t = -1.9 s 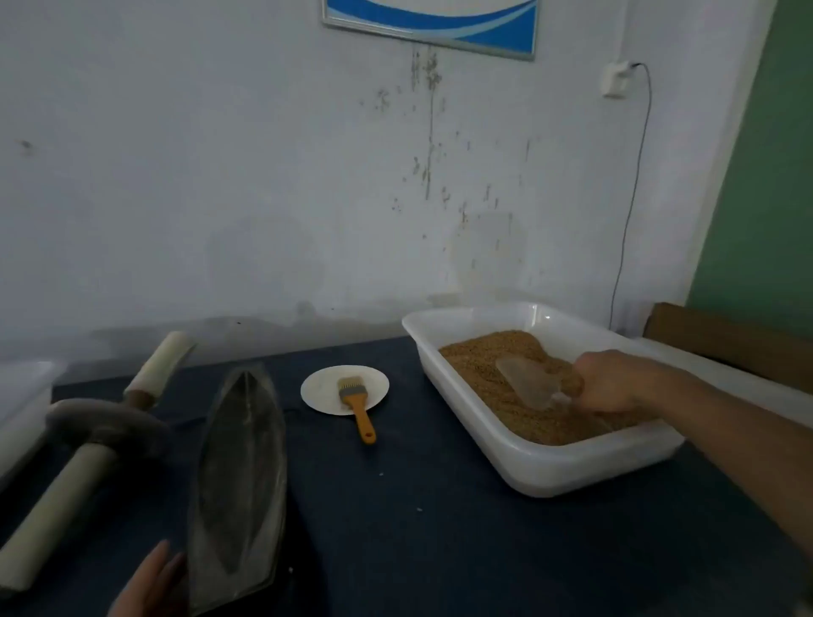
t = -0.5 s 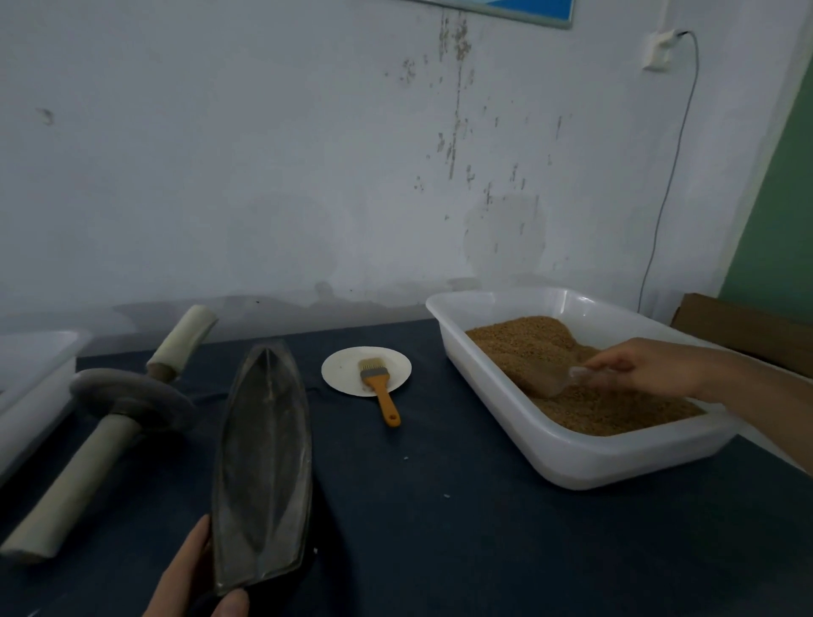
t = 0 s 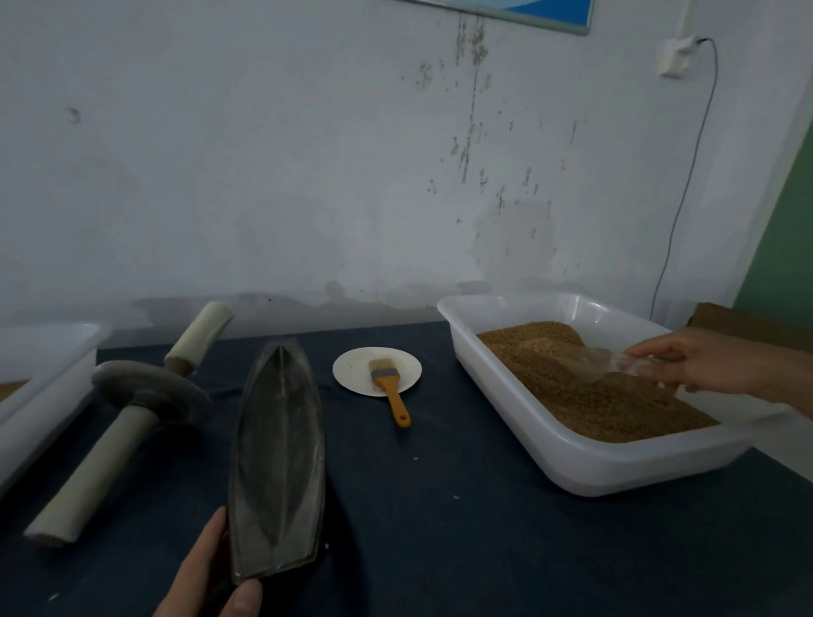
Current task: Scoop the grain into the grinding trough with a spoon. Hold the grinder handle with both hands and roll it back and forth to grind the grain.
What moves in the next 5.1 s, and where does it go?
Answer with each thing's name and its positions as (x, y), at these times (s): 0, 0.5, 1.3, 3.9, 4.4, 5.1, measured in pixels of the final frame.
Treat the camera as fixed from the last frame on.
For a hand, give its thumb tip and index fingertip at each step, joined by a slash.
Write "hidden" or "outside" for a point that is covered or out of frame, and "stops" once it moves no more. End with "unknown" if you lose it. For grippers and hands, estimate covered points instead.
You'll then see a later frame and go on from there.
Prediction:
clear plastic scoop: hidden (497, 320) (343, 404) hidden hidden hidden
metal grinding wheel with two white handles: (152, 392) (152, 392) (152, 392) (152, 392) (152, 392) (212, 388)

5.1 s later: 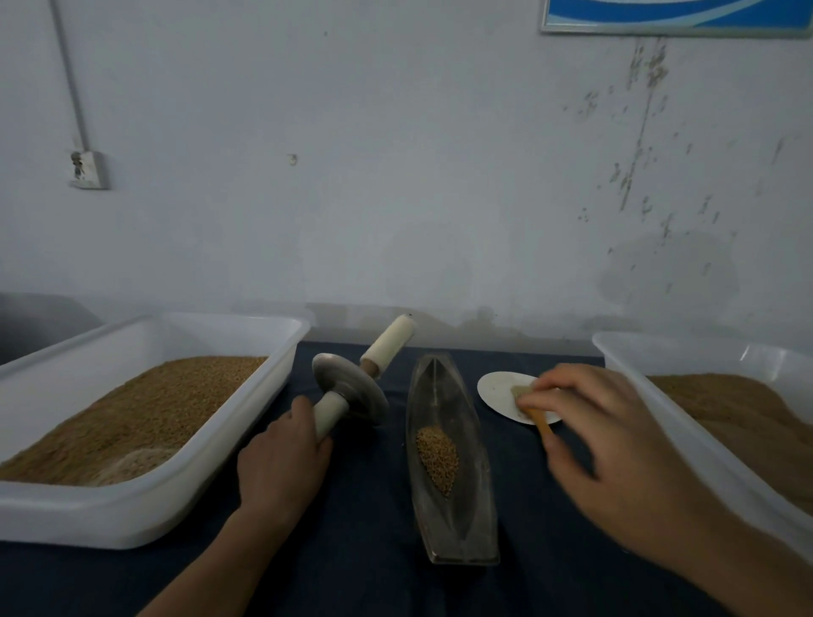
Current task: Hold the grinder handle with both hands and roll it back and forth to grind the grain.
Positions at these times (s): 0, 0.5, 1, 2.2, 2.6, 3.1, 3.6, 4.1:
metal grinding wheel with two white handles: (390, 386) (438, 391) (450, 416) (458, 446) (445, 409) (437, 392) (441, 397) (453, 421)

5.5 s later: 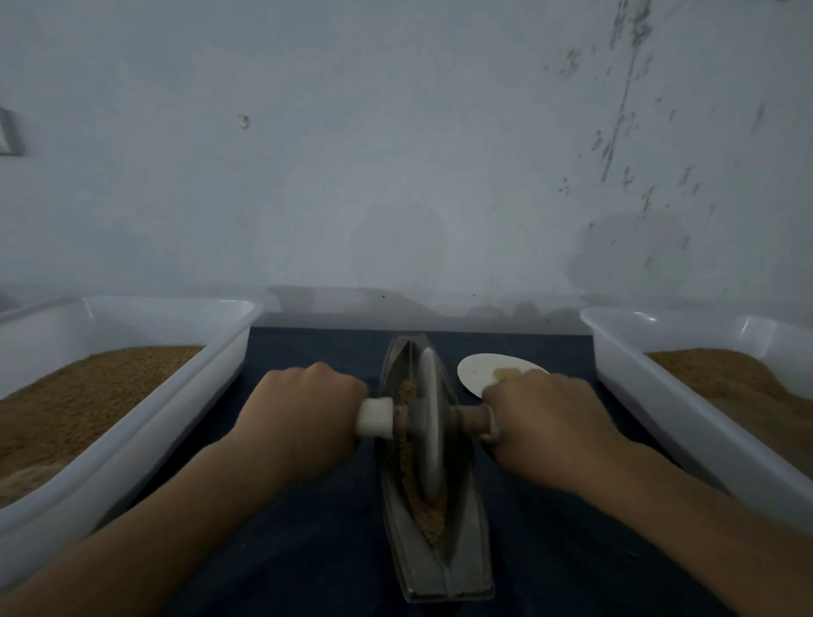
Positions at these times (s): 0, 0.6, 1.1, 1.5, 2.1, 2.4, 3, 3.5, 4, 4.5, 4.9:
metal grinding wheel with two white handles: (431, 421) (428, 430) (438, 440) (418, 393) (427, 421) (414, 378) (417, 378) (421, 374) (422, 372) (414, 383) (427, 412)
left hand: (354, 432)/(345, 419) (348, 437)/(338, 427) (343, 456)/(339, 433) (356, 399)/(348, 395) (355, 424)/(343, 421) (357, 383)/(351, 383) (360, 384)/(354, 385) (367, 371)/(364, 365) (368, 370)/(365, 362) (363, 387)/(360, 381) (368, 422)/(361, 409)
right hand: (492, 433)/(513, 428) (499, 439)/(515, 431) (499, 455)/(523, 446) (475, 394)/(482, 391) (487, 425)/(501, 420) (471, 375)/(468, 371) (466, 384)/(469, 379) (467, 376)/(469, 370) (467, 381)/(472, 378) (468, 393)/(480, 389) (480, 417)/(496, 410)

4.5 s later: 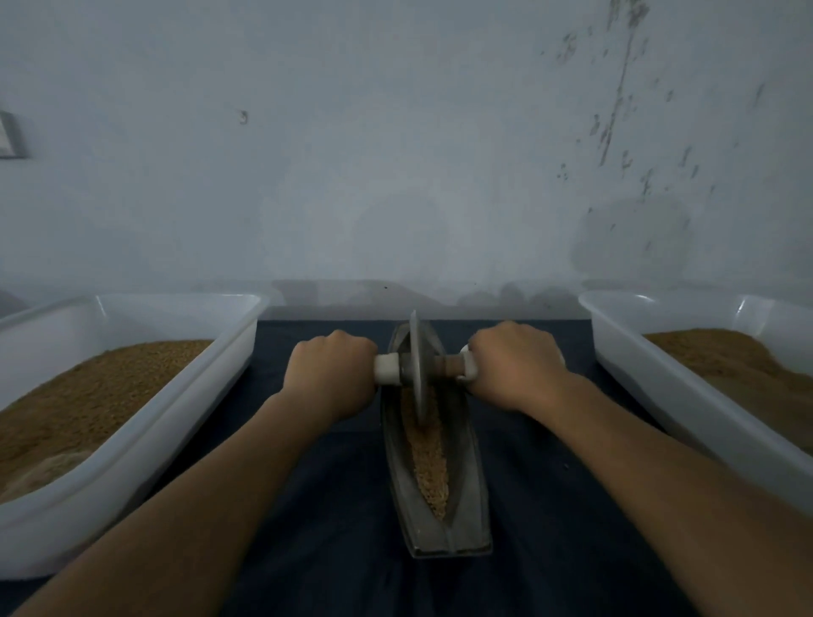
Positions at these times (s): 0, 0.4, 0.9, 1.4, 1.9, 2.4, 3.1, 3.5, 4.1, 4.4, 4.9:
metal grinding wheel with two white handles: (418, 369) (431, 395) (424, 364) (419, 361) (419, 362) (428, 386) (419, 374) (439, 398) (419, 377) (430, 409) (424, 387)
left hand: (369, 374)/(365, 368) (374, 406)/(367, 394) (372, 373)/(364, 369) (366, 369)/(362, 364) (368, 368)/(363, 362) (367, 387)/(361, 377) (356, 387)/(352, 378) (357, 388)/(354, 382) (359, 383)/(355, 377) (353, 419)/(342, 414) (355, 398)/(352, 394)
right hand: (470, 377)/(481, 372) (482, 399)/(497, 391) (464, 373)/(482, 373) (462, 359)/(470, 358) (473, 367)/(475, 365) (485, 388)/(495, 389) (483, 372)/(488, 366) (484, 397)/(493, 398) (470, 374)/(475, 368) (501, 423)/(512, 406) (480, 390)/(496, 384)

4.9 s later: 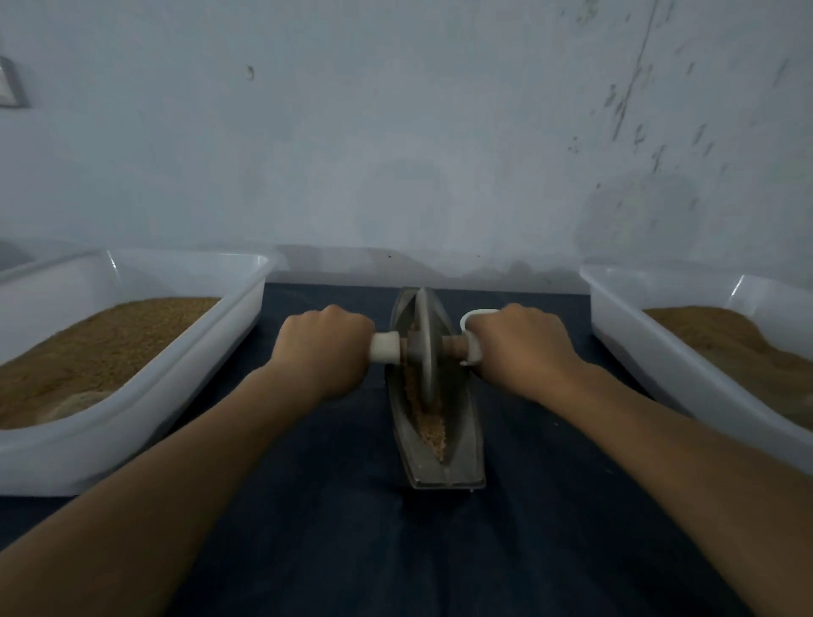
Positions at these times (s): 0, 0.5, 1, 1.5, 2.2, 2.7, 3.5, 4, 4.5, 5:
metal grinding wheel with two white handles: (426, 347) (429, 339) (431, 324) (422, 330) (424, 347) (427, 336) (422, 353) (430, 352) (438, 362) (425, 346)
left hand: (360, 355)/(357, 351) (364, 339)/(364, 336) (374, 326)/(370, 322) (368, 332)/(367, 329) (366, 357)/(361, 350) (370, 333)/(369, 330) (364, 356)/(361, 357) (361, 351)/(364, 351) (365, 364)/(365, 359) (367, 352)/(365, 348)
right hand: (479, 353)/(495, 347) (475, 344)/(486, 343) (472, 338)/(480, 335) (468, 328)/(475, 325) (481, 355)/(493, 346) (472, 339)/(482, 336) (479, 356)/(492, 353) (487, 353)/(497, 353) (495, 377)/(513, 369) (481, 357)/(492, 353)

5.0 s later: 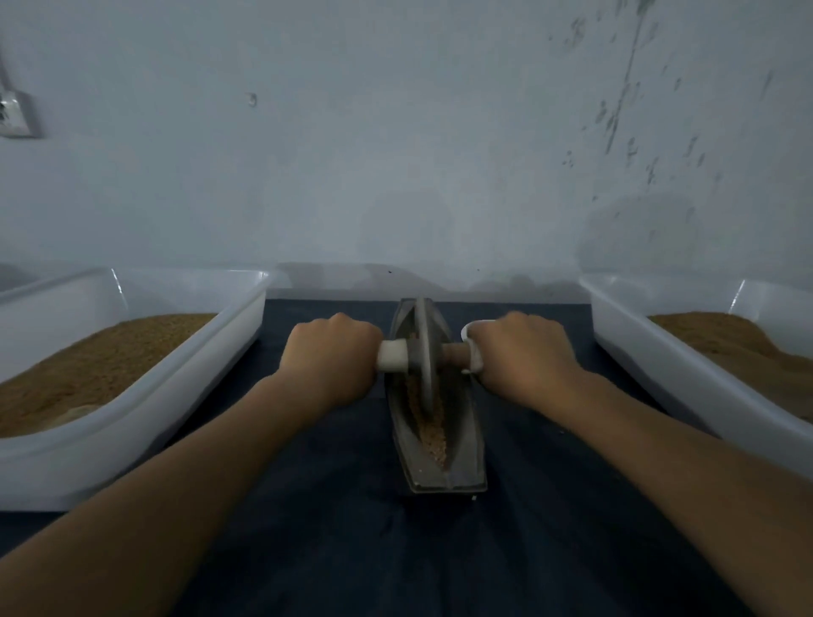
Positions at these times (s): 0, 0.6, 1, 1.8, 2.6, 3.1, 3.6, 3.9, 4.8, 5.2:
metal grinding wheel with two white handles: (424, 355) (427, 365) (418, 339) (434, 373) (418, 335) (422, 333) (422, 343) (422, 361) (431, 340) (422, 333)
left hand: (366, 362)/(364, 358) (365, 373)/(361, 366) (367, 345)/(365, 343) (358, 379)/(358, 362) (366, 338)/(362, 337) (368, 337)/(363, 335) (367, 344)/(365, 341) (363, 392)/(362, 377) (371, 341)/(369, 339) (365, 331)/(362, 332)
right hand: (482, 365)/(493, 360) (489, 381)/(497, 373) (465, 336)/(469, 335) (494, 385)/(502, 373) (470, 332)/(470, 331) (467, 332)/(472, 329) (472, 348)/(477, 347) (496, 380)/(498, 369) (476, 350)/(483, 346) (472, 334)/(479, 328)

